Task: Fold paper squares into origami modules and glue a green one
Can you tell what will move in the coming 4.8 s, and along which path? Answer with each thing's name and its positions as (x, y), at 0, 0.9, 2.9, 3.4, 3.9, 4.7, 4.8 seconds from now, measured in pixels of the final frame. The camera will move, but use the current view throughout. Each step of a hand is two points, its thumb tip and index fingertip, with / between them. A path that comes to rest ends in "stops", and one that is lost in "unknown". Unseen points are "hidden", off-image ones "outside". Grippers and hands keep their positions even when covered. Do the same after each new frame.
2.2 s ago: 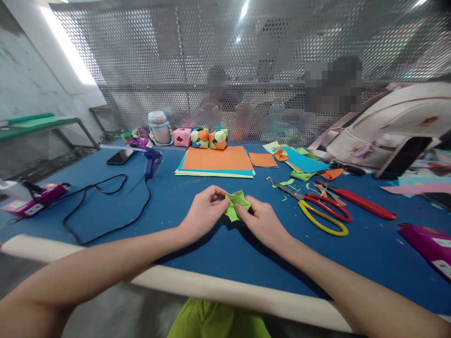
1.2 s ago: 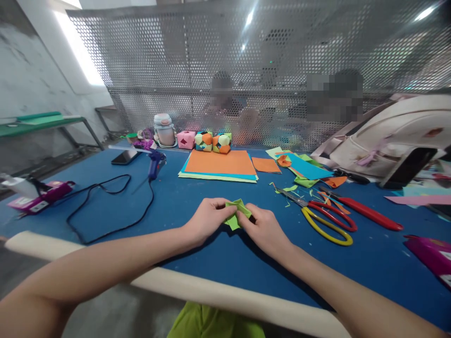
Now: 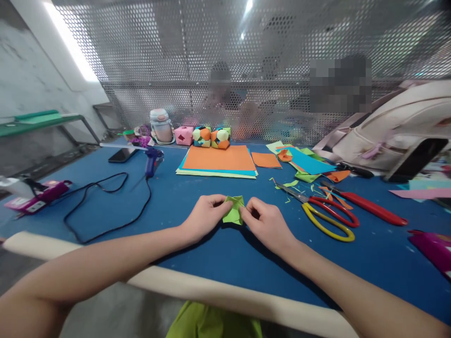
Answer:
green folded paper origami module: (234, 209) (238, 213) (111, 205) (109, 211) (111, 210) (139, 204) (139, 205)
blue hot glue gun: (152, 158) (152, 158) (152, 158) (156, 160) (160, 165) (167, 191) (168, 195)
left hand: (234, 202)/(234, 213) (239, 202)/(241, 210) (108, 206)/(114, 204) (105, 213)/(109, 212) (105, 213)/(111, 214) (131, 209)/(136, 211) (131, 210)/(135, 213)
right hand: (240, 208)/(251, 219) (244, 207)/(250, 216) (151, 178)/(156, 173) (149, 161)/(154, 157) (154, 174)/(156, 171) unknown

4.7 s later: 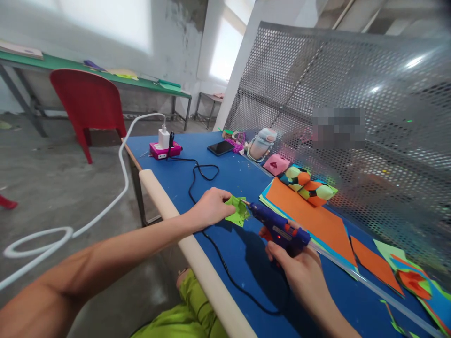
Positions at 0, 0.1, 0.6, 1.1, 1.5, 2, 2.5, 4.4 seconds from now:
green folded paper origami module: (237, 210) (237, 210) (237, 212) (235, 212) (235, 211) (235, 212) (235, 213) (232, 230)
blue hot glue gun: (280, 224) (280, 230) (277, 231) (277, 235) (273, 237) (274, 237) (272, 238) (265, 210)
left hand: (229, 209)/(231, 214) (229, 210)/(230, 215) (227, 211)/(226, 215) (226, 210)/(223, 214) (226, 210)/(224, 214) (226, 212)/(222, 214) (226, 213)/(225, 217) (223, 226)/(224, 232)

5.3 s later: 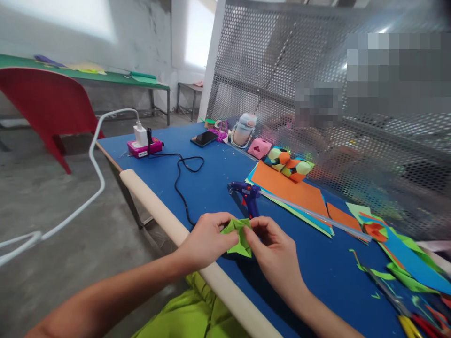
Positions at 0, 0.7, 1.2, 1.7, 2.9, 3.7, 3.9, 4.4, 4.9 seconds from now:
green folded paper origami module: (239, 237) (283, 249) (280, 248) (281, 248) (274, 238) (283, 240) (284, 242) (277, 241) (267, 237)
left hand: (236, 235)/(241, 235) (286, 236)/(288, 242) (280, 235)/(280, 239) (283, 237)/(281, 240) (272, 228)/(274, 234) (277, 230)/(271, 233) (279, 237)/(272, 232) (277, 231)/(271, 240) (265, 225)/(268, 236)
right hand: (245, 230)/(247, 233) (290, 243)/(289, 247) (290, 246)/(285, 242) (297, 250)/(283, 245) (288, 232)/(277, 236) (291, 239)/(290, 234) (297, 236)/(293, 242) (289, 236)/(284, 240) (248, 204)/(247, 196)

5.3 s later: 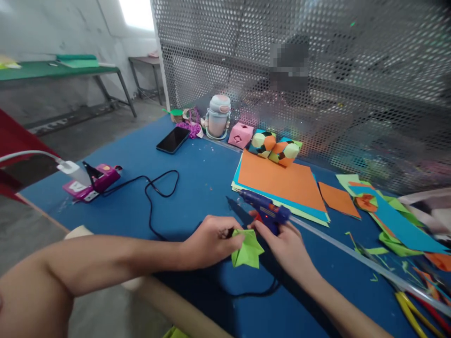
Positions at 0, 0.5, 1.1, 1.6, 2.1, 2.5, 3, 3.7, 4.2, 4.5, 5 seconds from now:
green folded paper origami module: (247, 248) (235, 217) (235, 219) (235, 219) (235, 220) (235, 220) (235, 220) (234, 221) (235, 220) (235, 220) (234, 212)
blue hot glue gun: (266, 210) (277, 237) (266, 240) (269, 240) (268, 241) (268, 241) (268, 241) (266, 244) (268, 241) (269, 240) (281, 231)
left hand: (243, 236)/(242, 244) (231, 210)/(228, 217) (230, 214)/(226, 219) (230, 214)/(226, 220) (230, 215)/(226, 220) (230, 214)/(226, 220) (230, 214)/(226, 220) (231, 214)/(226, 221) (229, 214)/(226, 219) (229, 213)/(225, 219) (227, 207)/(225, 212)
right hand: (258, 221)/(250, 221) (266, 242)/(265, 239) (266, 249)/(259, 241) (264, 248)/(260, 244) (262, 247)/(262, 249) (264, 246)/(261, 247) (265, 248)/(262, 247) (267, 253)/(261, 248) (268, 250)/(263, 246) (267, 249)/(264, 247) (269, 234)/(268, 233)

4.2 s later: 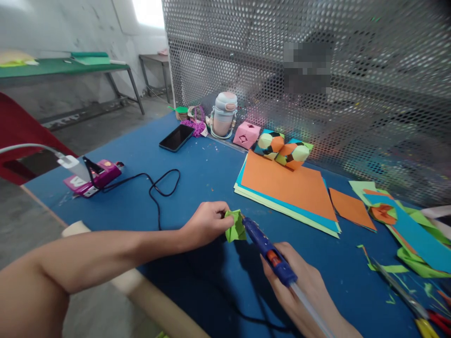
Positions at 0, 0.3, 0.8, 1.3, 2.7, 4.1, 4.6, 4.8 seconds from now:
green folded paper origami module: (235, 225) (235, 225) (235, 217) (242, 244) (247, 267) (245, 281) stops
blue hot glue gun: (271, 253) (271, 252) (285, 242) hidden (275, 230) stops
left hand: (230, 219)/(226, 224) (230, 218)/(225, 224) (228, 212)/(225, 217) (234, 232)/(230, 240) (247, 251)/(245, 252) (250, 262)/(245, 261) (246, 265)/(239, 264) (242, 267)/(241, 269)
right hand: (270, 261)/(265, 257) (269, 260)/(265, 257) (272, 244)/(271, 242) unknown

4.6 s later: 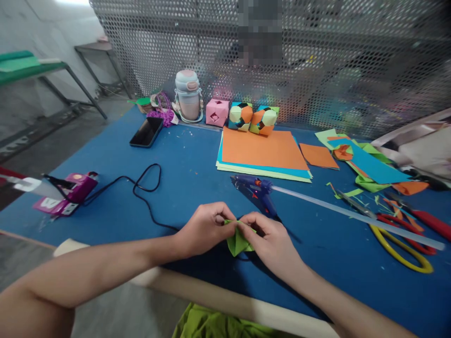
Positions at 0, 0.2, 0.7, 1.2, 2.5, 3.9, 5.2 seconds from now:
green folded paper origami module: (238, 238) (238, 240) (236, 235) (240, 225) (236, 232) (225, 203) (225, 209)
blue hot glue gun: (255, 191) (255, 191) (255, 191) (255, 191) (255, 191) (266, 223) (258, 229)
left hand: (236, 226)/(231, 227) (234, 229)/(234, 231) (232, 223)/(237, 225) (230, 217)/(229, 217) (235, 218)/(236, 227) (219, 197)/(220, 204) (222, 201)/(222, 209)
right hand: (240, 223)/(239, 233) (242, 227)/(237, 235) (244, 224)/(240, 232) (242, 226)/(244, 229) (247, 225)/(247, 233) (255, 225)/(258, 230) (254, 232)/(260, 239)

